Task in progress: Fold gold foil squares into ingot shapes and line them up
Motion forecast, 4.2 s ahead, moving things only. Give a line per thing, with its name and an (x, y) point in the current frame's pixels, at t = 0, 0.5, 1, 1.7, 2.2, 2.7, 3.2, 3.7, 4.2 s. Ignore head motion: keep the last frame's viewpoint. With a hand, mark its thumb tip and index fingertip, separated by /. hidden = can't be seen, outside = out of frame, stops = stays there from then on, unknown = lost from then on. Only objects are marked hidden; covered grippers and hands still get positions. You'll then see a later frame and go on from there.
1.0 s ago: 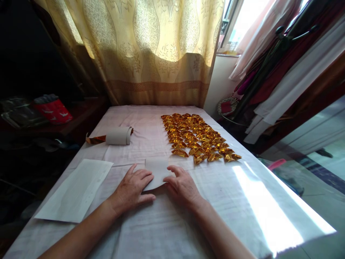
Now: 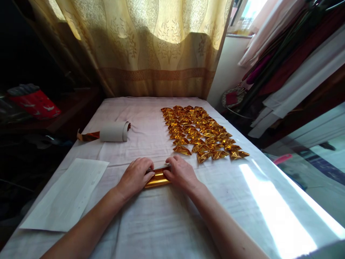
left hand: (152, 172)/(152, 172) (151, 173)/(149, 172) (151, 173)/(149, 174) (148, 170)/(148, 171) (149, 171)/(150, 171) (153, 176)/(150, 174) (154, 183)/(151, 173) stops
right hand: (166, 170)/(167, 165) (169, 170)/(168, 172) (170, 166)/(167, 171) (169, 167)/(166, 170) (169, 168)/(167, 166) (162, 169)/(159, 169) (158, 182)/(161, 181) (170, 185)/(168, 179) (169, 185)/(168, 179)

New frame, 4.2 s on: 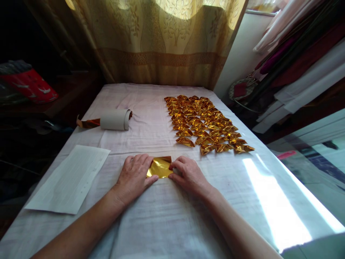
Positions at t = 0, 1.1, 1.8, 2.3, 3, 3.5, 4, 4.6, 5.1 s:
left hand: (155, 174)/(153, 163) (145, 175)/(149, 164) (148, 194)/(151, 177) (147, 174)/(146, 180) (149, 169)/(148, 169) (147, 169)/(151, 168) (160, 184)/(162, 173) stops

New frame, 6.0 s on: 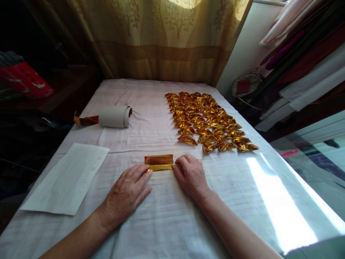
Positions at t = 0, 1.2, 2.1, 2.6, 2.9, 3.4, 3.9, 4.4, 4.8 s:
gold foil square with white back: (159, 163) (159, 164) (162, 167) (154, 175) (153, 180) (161, 162) stops
left hand: (149, 186)/(152, 173) (144, 177)/(145, 174) (151, 165)/(149, 148) (157, 162)/(157, 141) (162, 171)/(175, 156) (161, 179)/(161, 173) (151, 176)/(151, 172) (150, 172)/(152, 165) (161, 185)/(163, 176)
right hand: (175, 164)/(176, 166) (173, 165)/(171, 156) (174, 167)/(173, 167) (183, 163)/(173, 150) (168, 165)/(161, 166) (169, 172)/(170, 176) (173, 171)/(171, 172) (173, 166)/(171, 164) (173, 166)/(172, 164)

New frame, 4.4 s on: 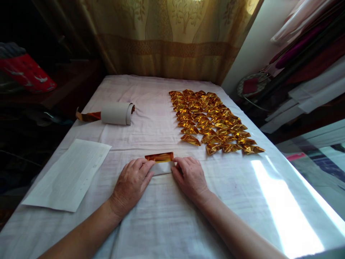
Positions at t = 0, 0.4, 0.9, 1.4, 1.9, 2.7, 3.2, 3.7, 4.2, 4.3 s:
gold foil square with white back: (161, 163) (160, 162) (159, 161) (160, 164) (160, 163) (162, 169) (165, 171) (163, 167) (160, 166) (160, 166)
left hand: (151, 171)/(154, 164) (162, 185)/(165, 176) (161, 184)/(165, 174) (146, 187)/(152, 179) (151, 173)/(149, 161) (150, 172)/(148, 171) (153, 180)/(161, 171) (158, 185)/(159, 166) (154, 182)/(157, 176) (153, 178)/(155, 175)
right hand: (174, 166)/(173, 164) (175, 166)/(174, 164) (167, 168)/(173, 168) (176, 168)/(175, 168) (176, 167)/(176, 160) (179, 168)/(175, 169) (176, 161)/(174, 154) (182, 176)/(169, 163) (170, 177)/(168, 177) (170, 173)/(167, 175)

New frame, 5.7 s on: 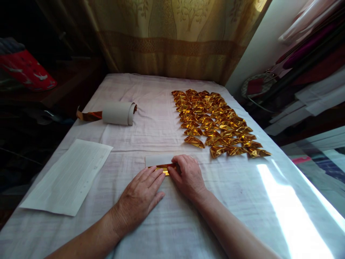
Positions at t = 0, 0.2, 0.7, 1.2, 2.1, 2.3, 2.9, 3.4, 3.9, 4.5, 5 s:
gold foil square with white back: (160, 165) (160, 165) (161, 165) (160, 167) (162, 165) (166, 165) (168, 172) (166, 171) (166, 170) (164, 163) (164, 163)
left hand: (162, 192)/(166, 175) (163, 192)/(166, 175) (164, 194)/(167, 177) (148, 198)/(153, 179) (155, 191)/(160, 176) (153, 190)/(159, 176) (161, 185)/(159, 184) (159, 184)/(156, 183) (157, 179)/(155, 179) (157, 173)/(154, 176) (159, 173)/(154, 175)
right hand: (171, 166)/(171, 164) (169, 167)/(171, 169) (175, 170)/(175, 168) (175, 170)/(175, 168) (160, 190)/(161, 169) (173, 185)/(173, 165) (170, 183)/(164, 180) (162, 180)/(161, 180) (164, 179)/(163, 179) (167, 171)/(166, 174) (167, 171)/(167, 174)

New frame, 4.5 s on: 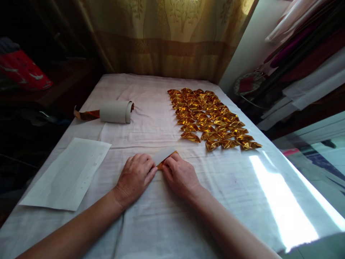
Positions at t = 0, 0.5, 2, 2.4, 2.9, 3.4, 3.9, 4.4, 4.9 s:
left hand: (156, 168)/(153, 171) (158, 167)/(153, 170) (161, 169)/(164, 168) (159, 167)/(162, 166) (148, 161)/(153, 159) (160, 180)/(165, 171) (159, 182)/(165, 170) (160, 183)/(166, 170) (162, 184)/(166, 170)
right hand: (165, 166)/(164, 168) (165, 166)/(165, 169) (167, 167)/(165, 168) (179, 165)/(166, 160) (171, 164)/(166, 166) (169, 172)/(165, 171) (169, 166)/(172, 168) stops

